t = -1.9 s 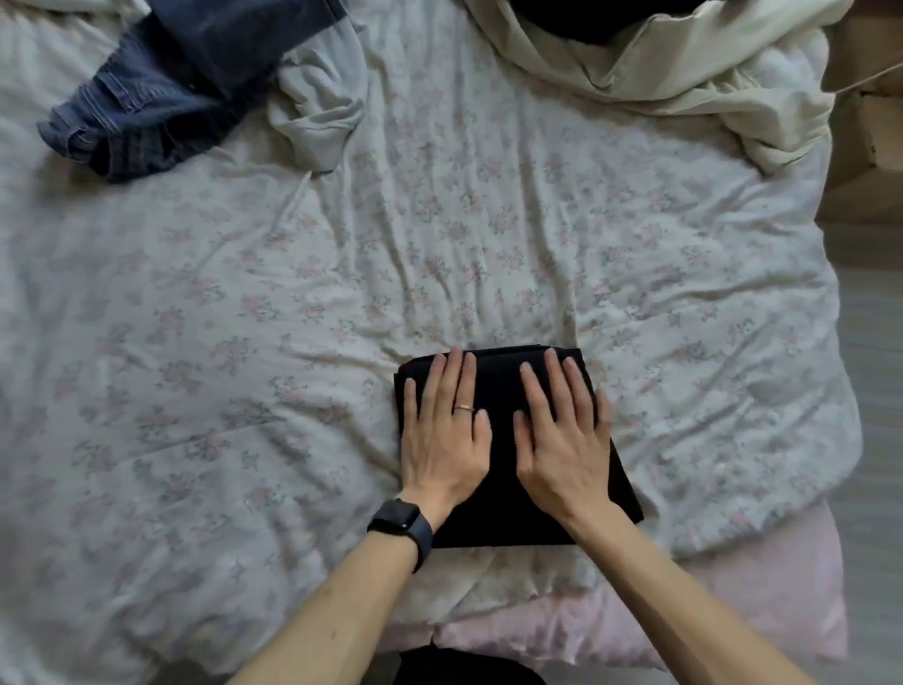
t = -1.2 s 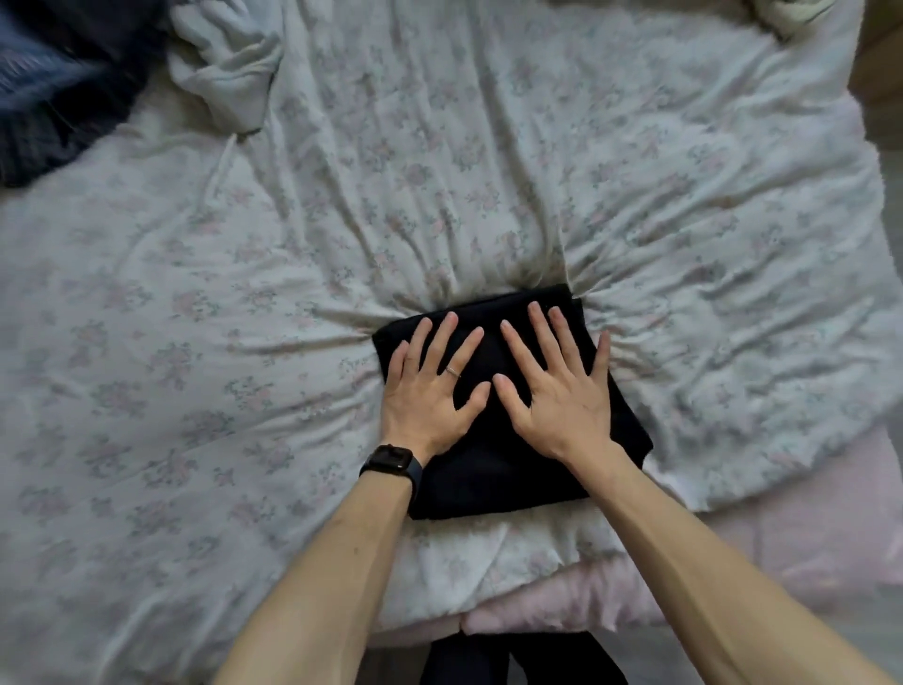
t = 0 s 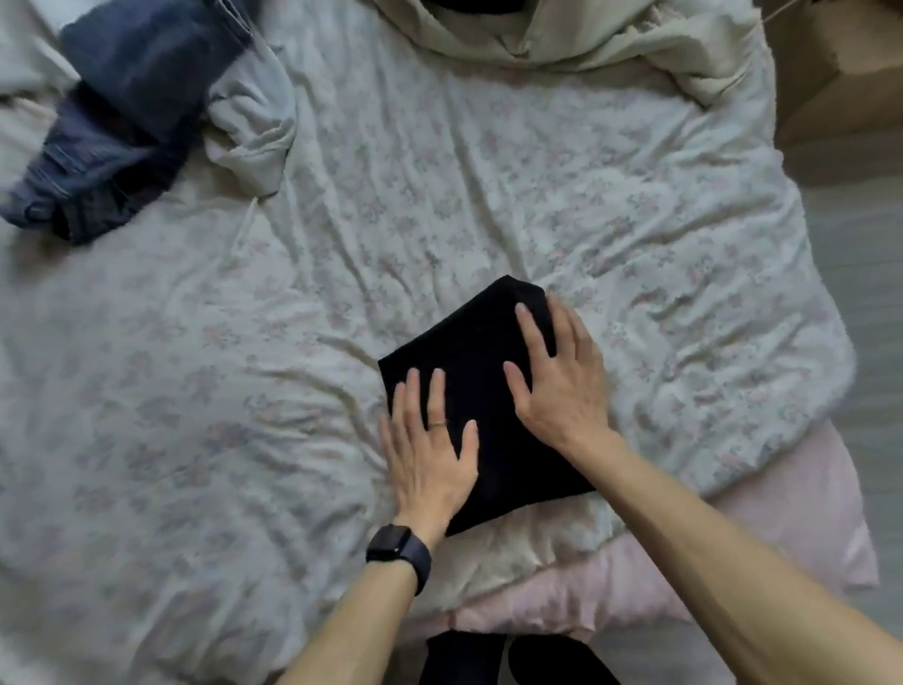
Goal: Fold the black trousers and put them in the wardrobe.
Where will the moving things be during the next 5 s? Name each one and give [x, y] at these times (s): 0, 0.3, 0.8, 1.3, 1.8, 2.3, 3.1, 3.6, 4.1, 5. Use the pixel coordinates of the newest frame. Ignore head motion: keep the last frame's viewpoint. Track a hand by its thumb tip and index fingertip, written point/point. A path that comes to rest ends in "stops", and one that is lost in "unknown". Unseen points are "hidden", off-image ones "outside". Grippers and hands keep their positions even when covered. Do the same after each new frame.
black trousers: [488, 403] [488, 403] [486, 404] [488, 424] outside hidden hidden hidden hidden hidden
left hand: [468, 422]/[432, 373] [456, 414]/[436, 370] [414, 423]/[402, 408] [417, 450]/[377, 424] outside unknown
right hand: [513, 363]/[530, 309] [529, 363]/[545, 317] [545, 373]/[549, 340] [563, 384]/[550, 340] outside unknown

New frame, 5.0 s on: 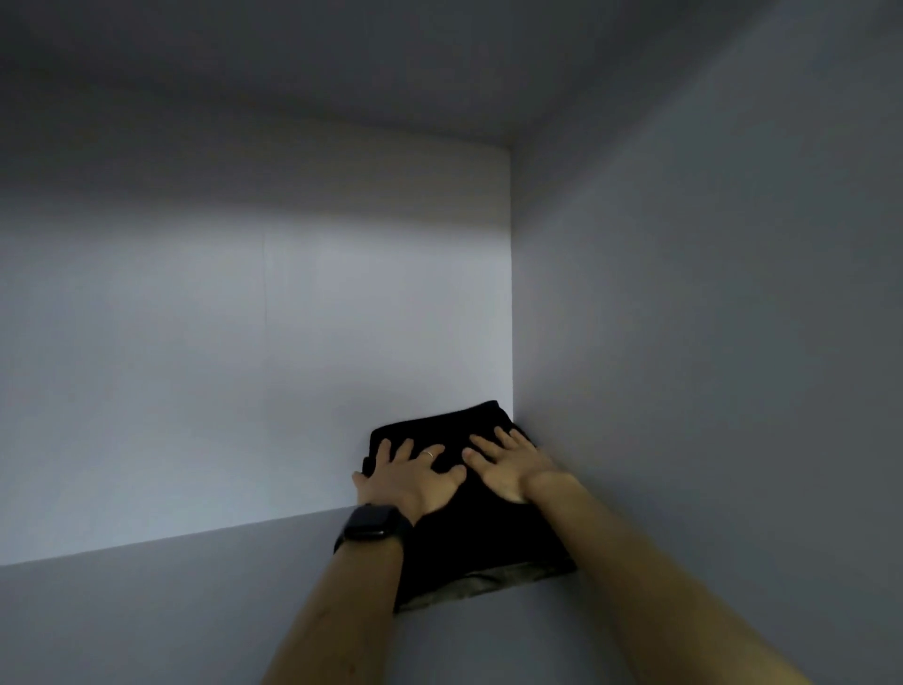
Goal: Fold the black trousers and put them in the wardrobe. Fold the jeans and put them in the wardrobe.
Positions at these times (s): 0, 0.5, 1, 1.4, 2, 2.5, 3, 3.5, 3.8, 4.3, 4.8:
left hand: [463, 465]/[439, 441] [510, 532]/[515, 444] unknown
right hand: [467, 452]/[476, 433] [605, 586]/[604, 498] unknown

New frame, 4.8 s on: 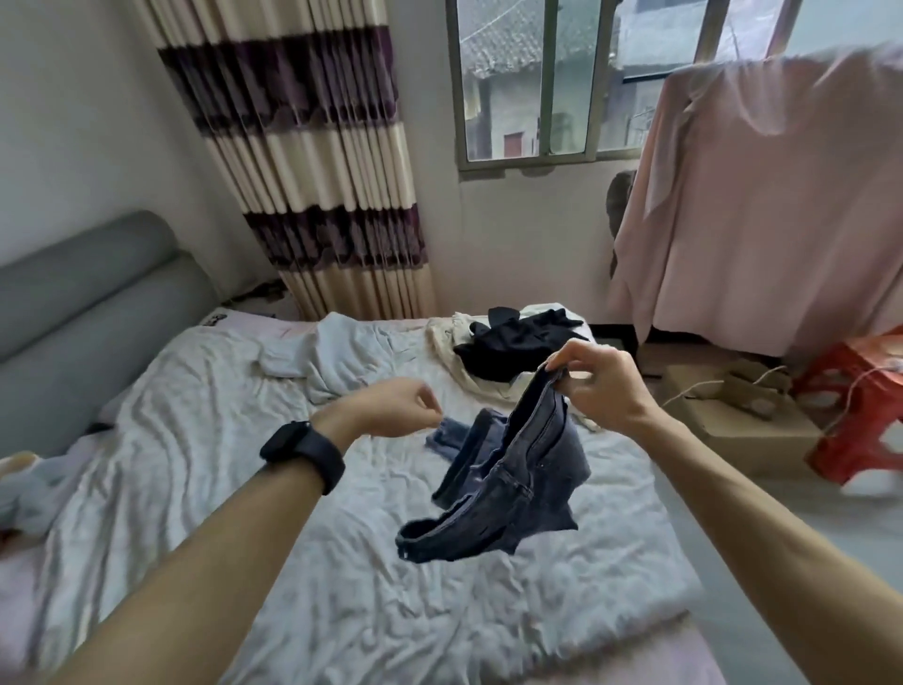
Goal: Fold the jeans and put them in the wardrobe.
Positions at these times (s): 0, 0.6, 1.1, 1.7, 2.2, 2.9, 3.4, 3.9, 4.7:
blue jeans: [508, 480] [575, 500] [494, 408] [447, 276] [504, 216] [497, 494] [491, 476] [488, 441] [495, 514]
left hand: [439, 419]/[438, 419] [573, 373]/[563, 367] [451, 257]/[443, 257] [251, 128]/[250, 9] outside [387, 269]/[355, 258] [426, 372]/[410, 374] [441, 372]/[437, 373] [523, 624]/[511, 623]
right hand: [565, 388]/[550, 375] [617, 354]/[600, 339] [610, 397]/[613, 401] [604, 68]/[605, 70] outside [640, 253]/[656, 243] [556, 360]/[566, 360] [537, 374]/[536, 374] [592, 650]/[610, 648]

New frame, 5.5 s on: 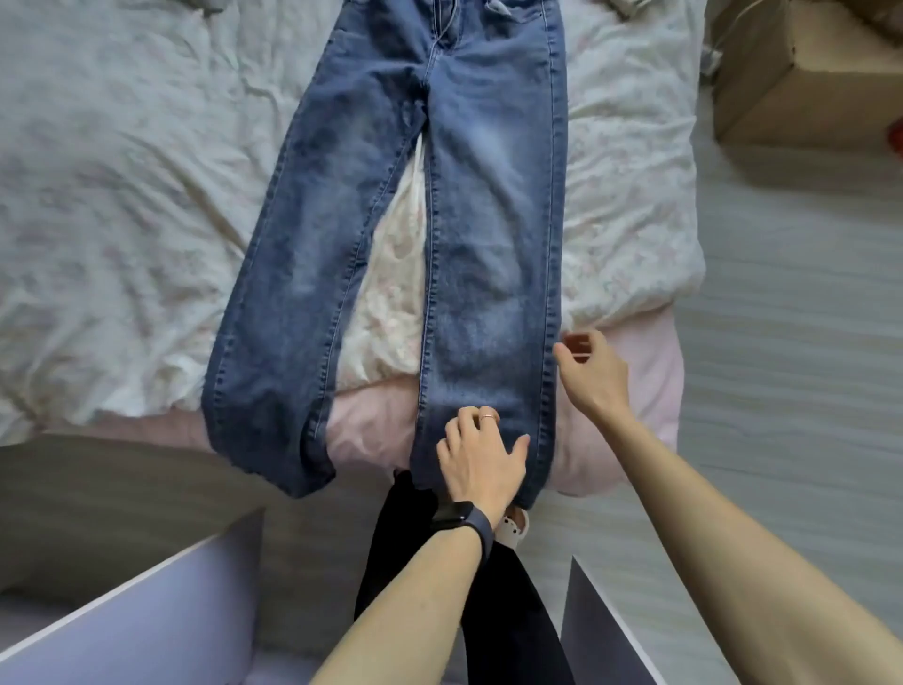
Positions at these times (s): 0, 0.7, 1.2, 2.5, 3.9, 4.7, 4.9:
blue jeans: [416, 212] [418, 224] [358, 235] [375, 186] [354, 154] [369, 163] [370, 155]
left hand: [527, 434]/[497, 422] [489, 462]/[479, 444] [244, 459]/[259, 444] [313, 126]/[310, 122] [382, 81]/[392, 47] [391, 76]/[400, 64] [383, 79]/[383, 62]
right hand: [559, 343]/[563, 343] [536, 293]/[544, 299] [329, 225]/[344, 205] [348, 79]/[371, 74] [422, 97]/[406, 112] [430, 88]/[424, 93] [438, 98]/[430, 104]

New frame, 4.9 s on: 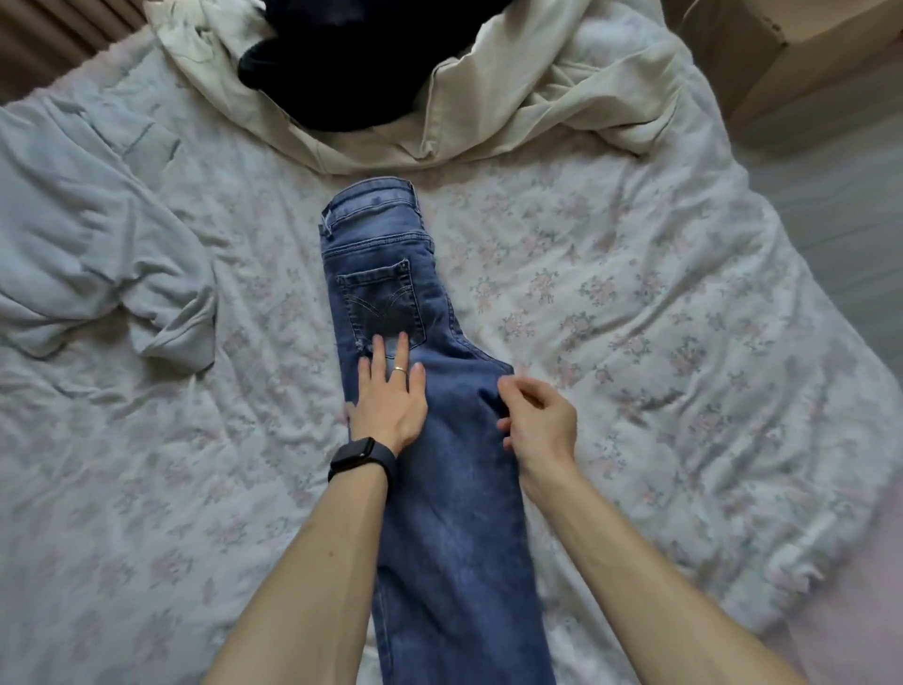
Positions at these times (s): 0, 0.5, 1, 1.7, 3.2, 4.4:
blue jeans: [444, 452] [453, 453] [449, 496] [433, 567] outside outside
left hand: [417, 364]/[402, 335] [408, 413]/[386, 377] [405, 633]/[384, 622] outside outside outside
right hand: [504, 379]/[499, 390] [506, 379]/[511, 386] [511, 582]/[524, 573] outside outside outside

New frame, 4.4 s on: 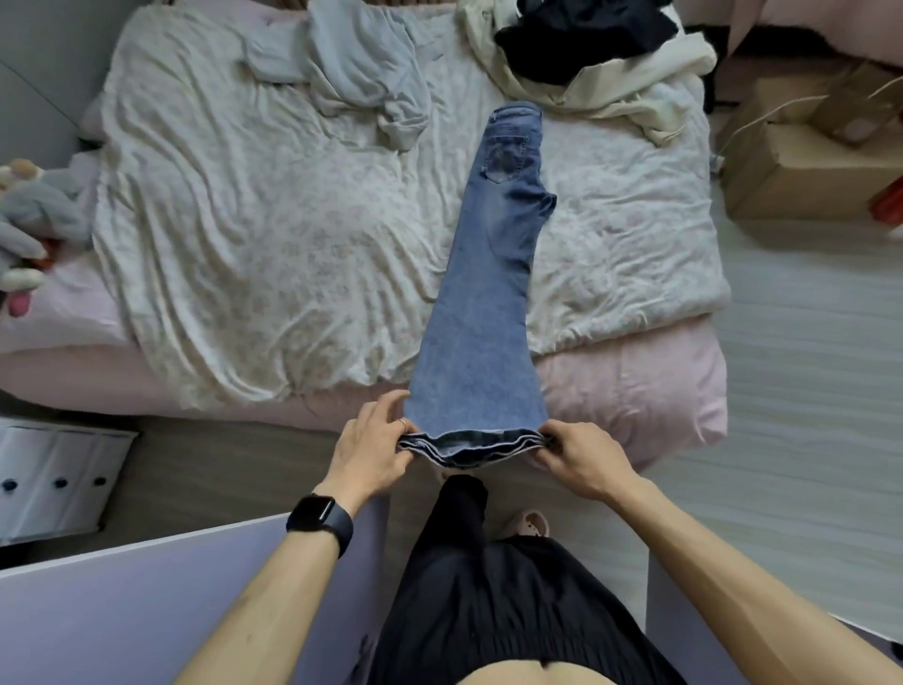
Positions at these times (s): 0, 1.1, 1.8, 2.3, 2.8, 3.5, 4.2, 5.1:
blue jeans: [490, 290] [490, 219] [504, 187] [507, 202] [505, 223] [505, 223] [505, 223] [480, 337]
left hand: [416, 451]/[419, 435] [452, 183]/[446, 181] [471, 124]/[464, 123] [470, 127]/[466, 129] [496, 186]/[498, 166] [478, 285]/[479, 259] [469, 300]/[475, 297] [428, 352]/[438, 351]
right hand: [533, 447]/[541, 444] [552, 196]/[565, 191] [551, 123]/[558, 123] [542, 125]/[547, 130] [510, 177]/[514, 161] [511, 282]/[524, 254] [525, 301]/[523, 294] [512, 355]/[503, 352]

